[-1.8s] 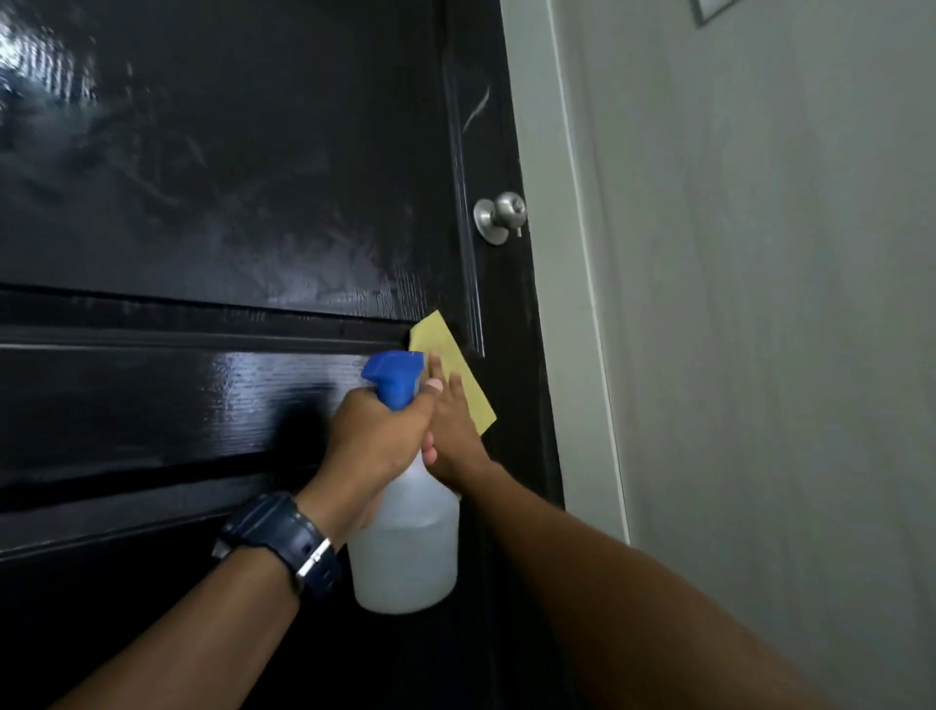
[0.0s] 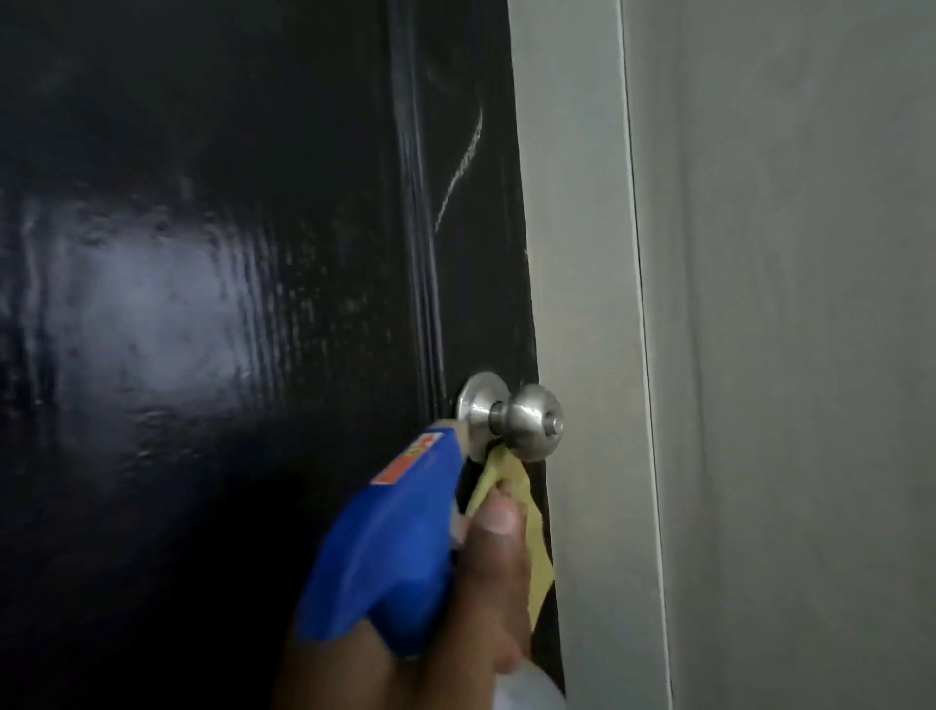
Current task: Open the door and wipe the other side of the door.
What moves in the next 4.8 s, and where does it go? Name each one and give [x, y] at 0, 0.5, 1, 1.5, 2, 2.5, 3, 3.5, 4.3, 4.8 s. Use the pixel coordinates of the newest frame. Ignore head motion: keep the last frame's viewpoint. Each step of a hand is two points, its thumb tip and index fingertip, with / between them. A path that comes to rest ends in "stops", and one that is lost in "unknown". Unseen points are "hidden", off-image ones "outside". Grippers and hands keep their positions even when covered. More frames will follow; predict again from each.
white spray bottle with blue trigger head: hidden hidden hidden outside outside outside outside [260, 10] outside outside
yellow cleaning cloth: hidden hidden outside [469, 210] [464, 10] [474, 35] [519, 246] [444, 674] [526, 379] [514, 305]

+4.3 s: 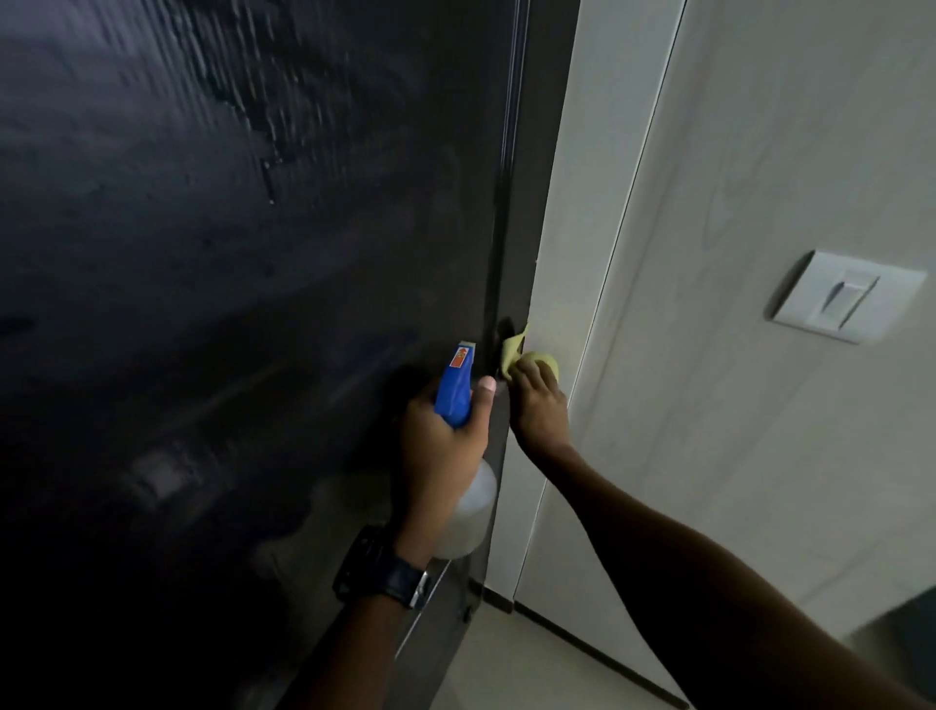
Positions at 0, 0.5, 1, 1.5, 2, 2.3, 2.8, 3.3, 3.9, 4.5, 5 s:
white spray bottle with blue trigger head: [461, 461] [457, 470] [469, 472] [513, 455] [491, 449] [490, 448] [480, 463] [476, 460] [475, 451] [490, 412] [492, 420]
yellow cleaning cloth: [526, 362] [531, 339] [536, 573] [585, 401] [528, 316] [536, 291] [518, 451] [530, 410] [548, 339] [533, 439] [528, 359]
left hand: [489, 377]/[472, 421] [490, 387]/[466, 433] [501, 402]/[479, 444] [539, 395]/[521, 432] [516, 396]/[503, 418] [514, 387]/[494, 422] [506, 401]/[489, 439] [505, 399]/[489, 432] [506, 387]/[488, 412] [521, 347]/[502, 379] [519, 367]/[501, 392]
right hand: [516, 398]/[513, 375] [518, 347]/[511, 326] [548, 530]/[534, 542] [608, 379]/[587, 378] [531, 311]/[513, 315] [510, 311]/[524, 293] [547, 434]/[522, 428] [539, 408]/[527, 399] [526, 366]/[521, 344] [559, 424]/[543, 431] [495, 392]/[495, 380]

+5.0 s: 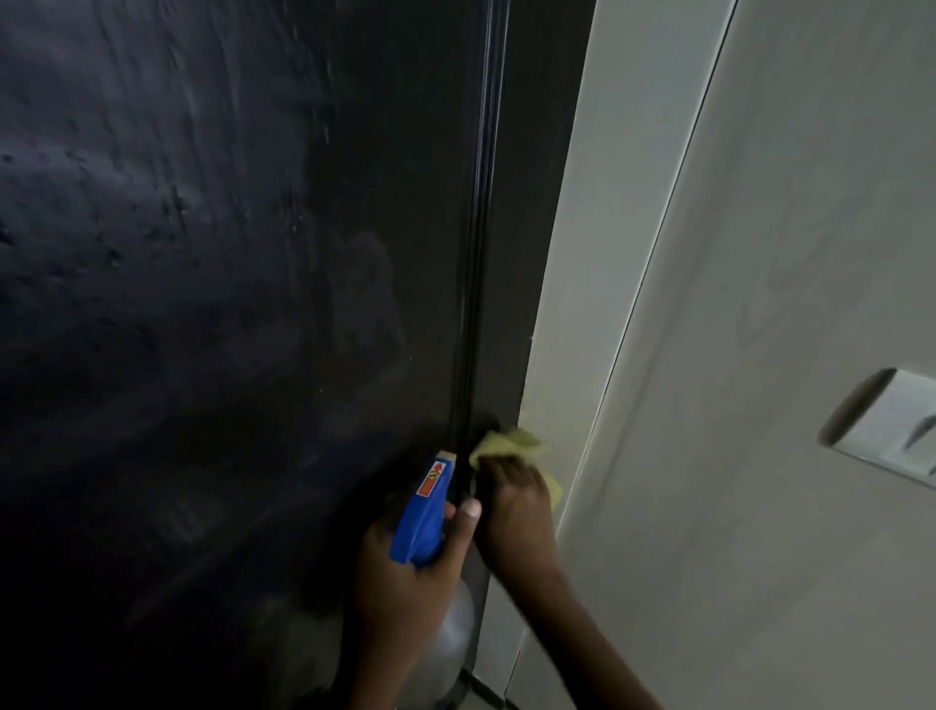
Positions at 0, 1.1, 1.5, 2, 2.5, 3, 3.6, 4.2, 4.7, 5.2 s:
white spray bottle with blue trigger head: [431, 586] [412, 641] [395, 647] [395, 641] [400, 633] [405, 633] [406, 633] [421, 669] [413, 670] [425, 627]
yellow cleaning cloth: [515, 457] [484, 389] [478, 537] [520, 511] [519, 481] [491, 499] [503, 460] [529, 524] [512, 492] [501, 452]
left hand: [474, 513]/[453, 535] [460, 560]/[441, 571] [438, 559]/[425, 570] [439, 552]/[418, 578] [442, 547]/[426, 563] [445, 550]/[429, 565] [447, 540]/[431, 560] [486, 579]/[446, 603] [464, 581]/[448, 601] [465, 544]/[445, 559]
right hand: [471, 496]/[473, 480] [456, 429]/[486, 387] [447, 565]/[447, 545] [561, 482]/[521, 474] [498, 482]/[522, 458] [501, 452]/[512, 465] [497, 503]/[512, 466] [486, 492]/[500, 466] [504, 543]/[515, 477] [479, 485]/[502, 450]

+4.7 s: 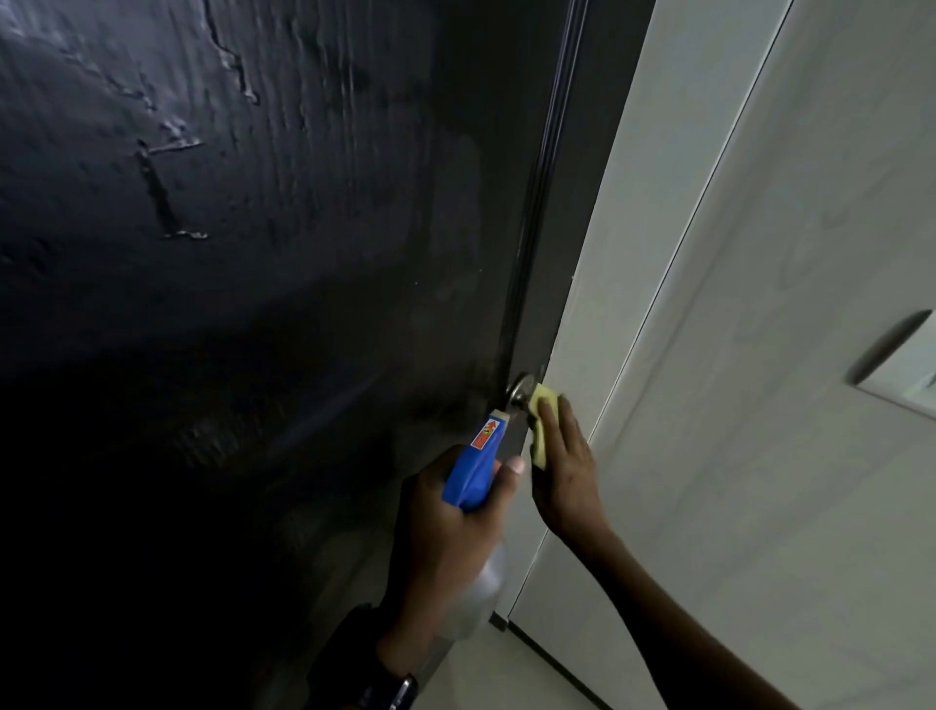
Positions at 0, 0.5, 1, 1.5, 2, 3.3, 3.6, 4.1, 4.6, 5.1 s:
white spray bottle with blue trigger head: [471, 534] [477, 507] [473, 497] [494, 511] [518, 490] [489, 542] [483, 534] [483, 522] [521, 512] [502, 522]
yellow cleaning cloth: [543, 420] [533, 385] [518, 595] [548, 481] [551, 284] [541, 590] [539, 431] [540, 436] [556, 321] [590, 425]
left hand: [519, 464]/[498, 487] [515, 441]/[492, 458] [513, 436]/[491, 456] [536, 453]/[502, 483] [544, 442]/[514, 458] [530, 498]/[495, 508] [523, 484]/[485, 501] [521, 474]/[474, 480] [553, 466]/[513, 482] [537, 477]/[501, 501]
right hand: [533, 464]/[546, 406] [511, 413]/[533, 384] [516, 544]/[503, 550] [582, 438]/[559, 443] [521, 287]/[554, 252] [556, 551]/[531, 562] [559, 399]/[548, 396] [574, 400]/[548, 401] [540, 356]/[547, 307] [614, 414]/[599, 402]

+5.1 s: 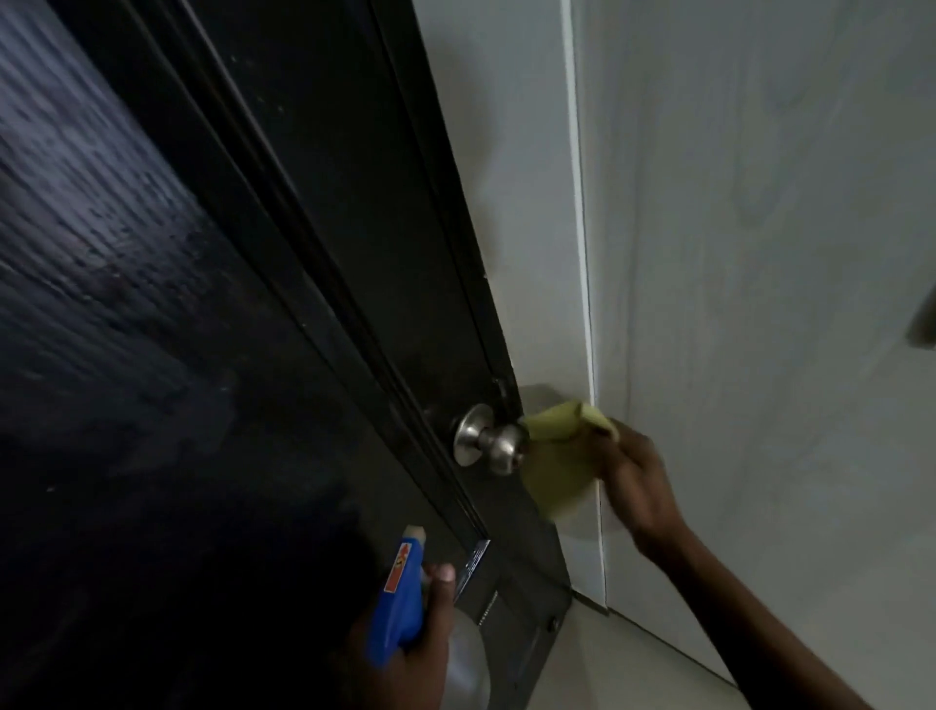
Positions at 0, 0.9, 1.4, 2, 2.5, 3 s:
white spray bottle with blue trigger head: [429, 640] [397, 688] outside outside outside [398, 671]
yellow cleaning cloth: [560, 454] [567, 676] [458, 437] [483, 532] [506, 486] [496, 513]
left hand: [455, 579]/[447, 590] [414, 644]/[435, 624] [377, 684]/[397, 667] [380, 676]/[400, 649] [393, 661]/[395, 631] [429, 617]/[423, 590]
right hand: [592, 429]/[564, 422] [582, 626]/[574, 610] [412, 455]/[448, 416] [491, 502]/[475, 502] [515, 448]/[508, 444] [503, 469]/[499, 443]

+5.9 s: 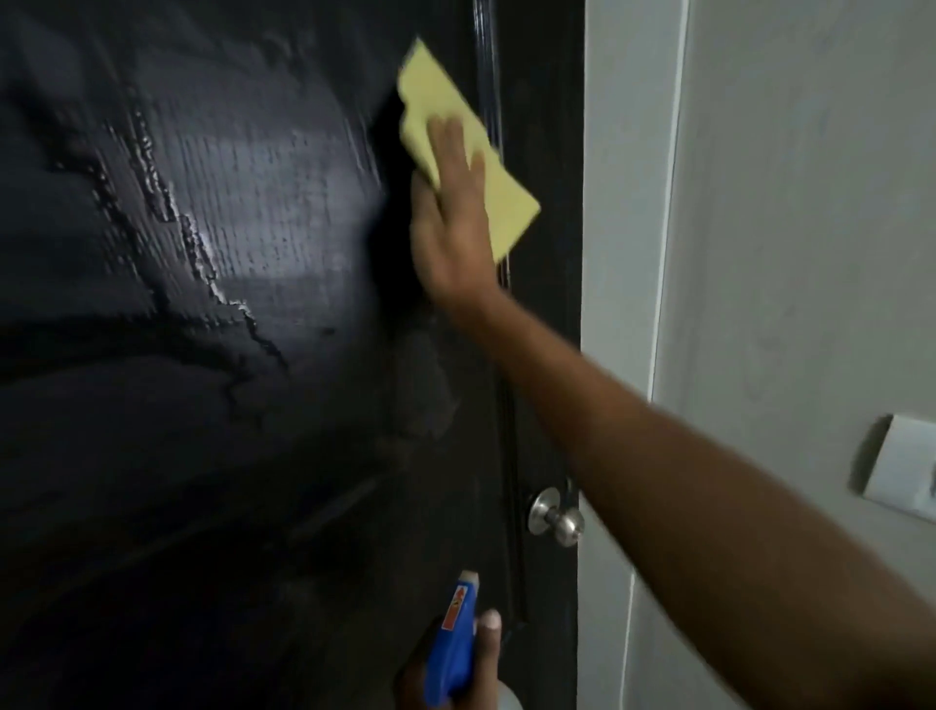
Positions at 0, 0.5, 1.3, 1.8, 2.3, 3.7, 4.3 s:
white spray bottle with blue trigger head: hidden hidden [385, 704] [415, 706] [443, 709] outside outside
yellow cleaning cloth: hidden hidden [505, 560] [507, 610] [509, 654] outside outside

